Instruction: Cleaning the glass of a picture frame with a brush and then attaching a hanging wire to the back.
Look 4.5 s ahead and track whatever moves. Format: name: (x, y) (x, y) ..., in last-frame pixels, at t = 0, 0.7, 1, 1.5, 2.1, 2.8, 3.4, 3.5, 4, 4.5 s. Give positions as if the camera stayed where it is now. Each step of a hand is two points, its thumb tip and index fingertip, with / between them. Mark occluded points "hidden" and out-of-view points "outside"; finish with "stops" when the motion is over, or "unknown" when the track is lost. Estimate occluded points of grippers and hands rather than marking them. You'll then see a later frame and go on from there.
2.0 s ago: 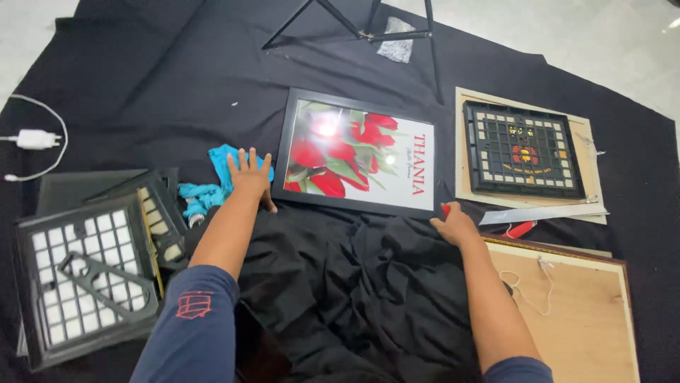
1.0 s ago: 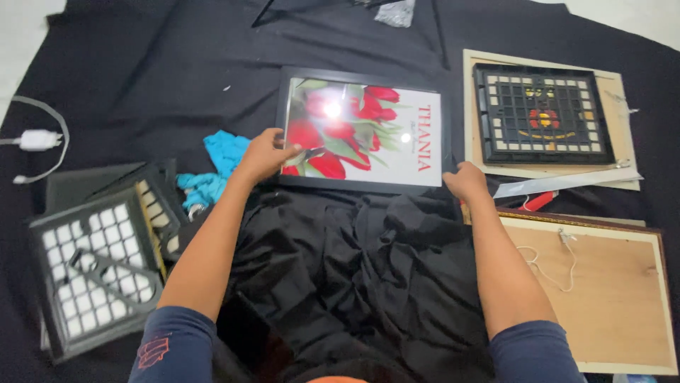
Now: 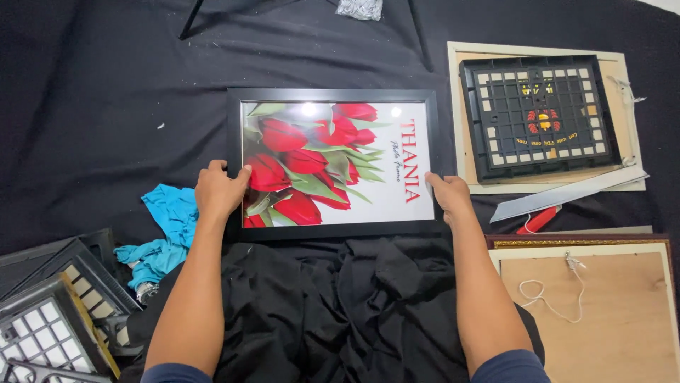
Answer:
picture frame with tulip print and plywood back: (335, 164) (346, 138) (331, 136) (320, 172) (323, 163) (318, 153) (311, 155) stops
paintbrush with red-tipped handle: (456, 247) (456, 247) (456, 247) (456, 247) (456, 247) (456, 247) (456, 247) (456, 247) (445, 223) (435, 198)
gray hanging wire: hidden hidden hidden (364, 160) (361, 164) (348, 157) (318, 153) stops
left hand: (245, 166)/(220, 166) (194, 139)/(209, 143) (110, 181)/(150, 125) (163, 146)/(171, 138) (202, 143)/(208, 147) (205, 151)/(206, 147) (227, 229)/(205, 210) (218, 283)/(194, 257) outside outside
right hand: (430, 174)/(446, 180) (489, 137)/(469, 144) (524, 149)/(520, 131) (471, 161)/(470, 138) (441, 175)/(434, 154) (418, 160)/(420, 150) (440, 171)/(450, 164) (457, 182)/(459, 175) (440, 215)/(443, 211) (434, 189)/(437, 174)

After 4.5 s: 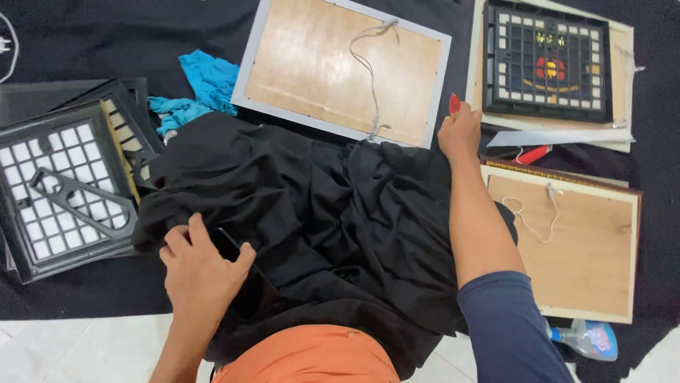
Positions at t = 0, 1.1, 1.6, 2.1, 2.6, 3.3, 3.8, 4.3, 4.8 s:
picture frame with tulip print and plywood back: (343, 66) (343, 66) (343, 66) (343, 66) (343, 66) (346, 81) (348, 84) (339, 77) (338, 80)
paintbrush with red-tipped handle: (456, 115) (134, 76) (91, 55) (293, 102) (451, 111) (394, 105) (245, 59) outside (443, 83)
black smartphone: (242, 271) (257, 271) (257, 271) (243, 273) (239, 295) (234, 266) stops
left hand: (244, 247)/(194, 217) (225, 163)/(195, 142) (288, 149)/(273, 137) (266, 267)/(208, 240) (250, 272)/(204, 258) (255, 111)/(235, 94) (253, 93)/(239, 94) (254, 83)/(233, 85) (255, 79)/(229, 89)
right hand: (452, 119)/(457, 107) (284, 71)/(283, 59) (228, 73)/(223, 58) (342, 91)/(348, 81) (390, 105)/(391, 93) (390, 103)/(389, 106) (303, 96)/(302, 95) (291, 3)/(296, 2) (463, 73)/(459, 84)

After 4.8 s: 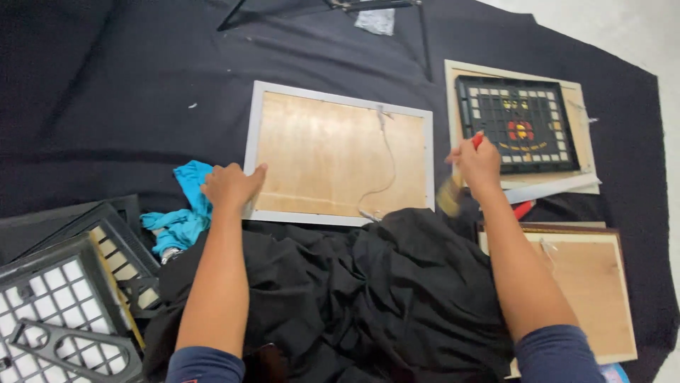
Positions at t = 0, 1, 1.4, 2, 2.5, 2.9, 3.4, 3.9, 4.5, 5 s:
paintbrush with red-tipped handle: (459, 173) (444, 203) (453, 189) (445, 177) (441, 176) (438, 173) (434, 165) (426, 164) (336, 198) (279, 99)
bright blue cloth: (193, 183) (193, 183) (193, 183) (221, 179) (181, 179) stops
left hand: (264, 166)/(237, 176) (260, 167)/(240, 175) (251, 178)/(244, 180) (219, 180)/(192, 171) (245, 183)/(233, 178) (267, 218)/(238, 187) (290, 205)/(243, 170) (289, 200)/(249, 166) (270, 167)/(249, 158) (264, 167)/(248, 163)
right hand: (460, 144)/(457, 152) (436, 186)/(437, 188) (449, 156)/(443, 165) (441, 170)/(447, 183) (445, 172)/(444, 183) (445, 170)/(437, 172) (436, 168)/(431, 169) (430, 166)/(426, 161) (343, 195)/(339, 192) (282, 91)/(281, 100)

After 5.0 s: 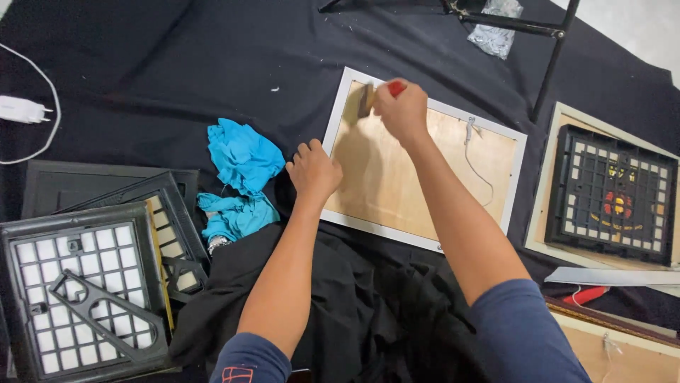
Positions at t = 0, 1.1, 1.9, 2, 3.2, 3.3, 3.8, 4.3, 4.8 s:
paintbrush with red-tipped handle: (376, 97) (499, 189) (366, 136) (376, 96) (552, 148) (536, 162) (512, 245) (353, 203) (386, 132)
left hand: (334, 162)/(318, 152) (339, 163)/(316, 151) (325, 151)/(321, 153) (324, 153)/(320, 151) (330, 154)/(318, 153) (329, 155)/(318, 154) (324, 151)/(315, 153) (322, 143)/(321, 148) (322, 145)/(321, 147)
right hand: (383, 89)/(377, 98) (505, 185)/(504, 194) (375, 125)/(377, 137) (386, 93)/(380, 96) (558, 149)/(552, 146) (539, 165)/(535, 163) (517, 241)/(513, 238) (359, 202)/(354, 201) (391, 132)/(388, 131)

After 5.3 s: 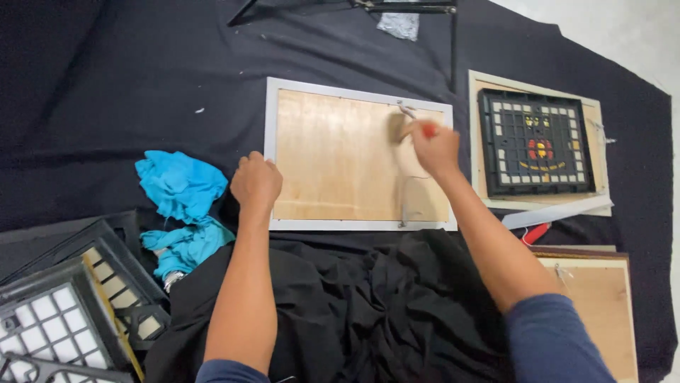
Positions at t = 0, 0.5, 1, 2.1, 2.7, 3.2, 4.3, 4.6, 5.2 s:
picture frame with tulip print and plywood back: (360, 156) (360, 156) (360, 156) (373, 177) (354, 178) (365, 177) stops
paintbrush with red-tipped handle: (409, 129) (502, 185) (468, 221) (473, 249) stops
gray hanging wire: (416, 177) (416, 177) (416, 177) (416, 177) (416, 177) (416, 177) (417, 181) (415, 185) (413, 195)
left hand: (267, 163)/(259, 166) (270, 164)/(255, 164) (267, 170)/(246, 160) (256, 207)/(228, 206) (248, 218)/(224, 207) (339, 219)/(336, 202) (386, 243)/(375, 243) stops
right hand: (410, 126)/(413, 132) (489, 182)/(483, 179) (464, 217)/(467, 210) (417, 251)/(426, 234) (414, 264)/(410, 251) (415, 218)/(410, 215) (406, 233)/(396, 234) (402, 238)/(394, 237) (401, 241)/(393, 242)

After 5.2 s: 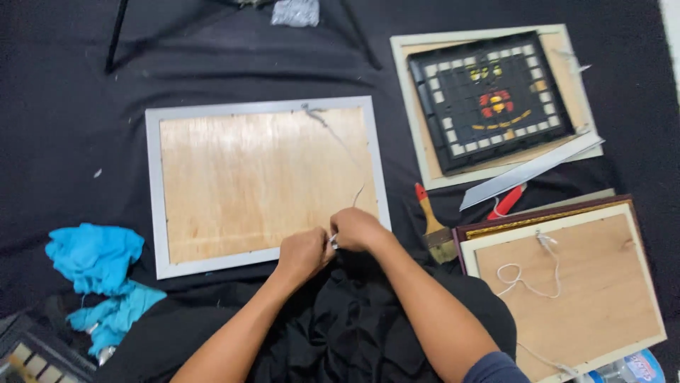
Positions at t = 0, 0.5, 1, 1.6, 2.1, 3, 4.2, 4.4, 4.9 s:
gray hanging wire: (359, 176) (357, 179) (358, 181) (352, 179) (346, 177) (348, 179) (318, 193) (307, 194) (308, 195)
left hand: (329, 244)/(319, 244) (329, 247)/(320, 247) (329, 251)/(320, 249) (328, 246)/(319, 252) (309, 239)/(304, 239) (319, 260)/(318, 253) (310, 256)/(306, 257) (305, 256)/(299, 252) (309, 261)/(310, 257)
right hand: (340, 235)/(336, 236) (339, 238)/(333, 239) (343, 242)/(336, 242) (339, 239)/(337, 242) (337, 246)/(336, 244) (337, 248)/(330, 244) (337, 226)/(329, 224) (332, 244)/(325, 245) (332, 250)/(326, 253)

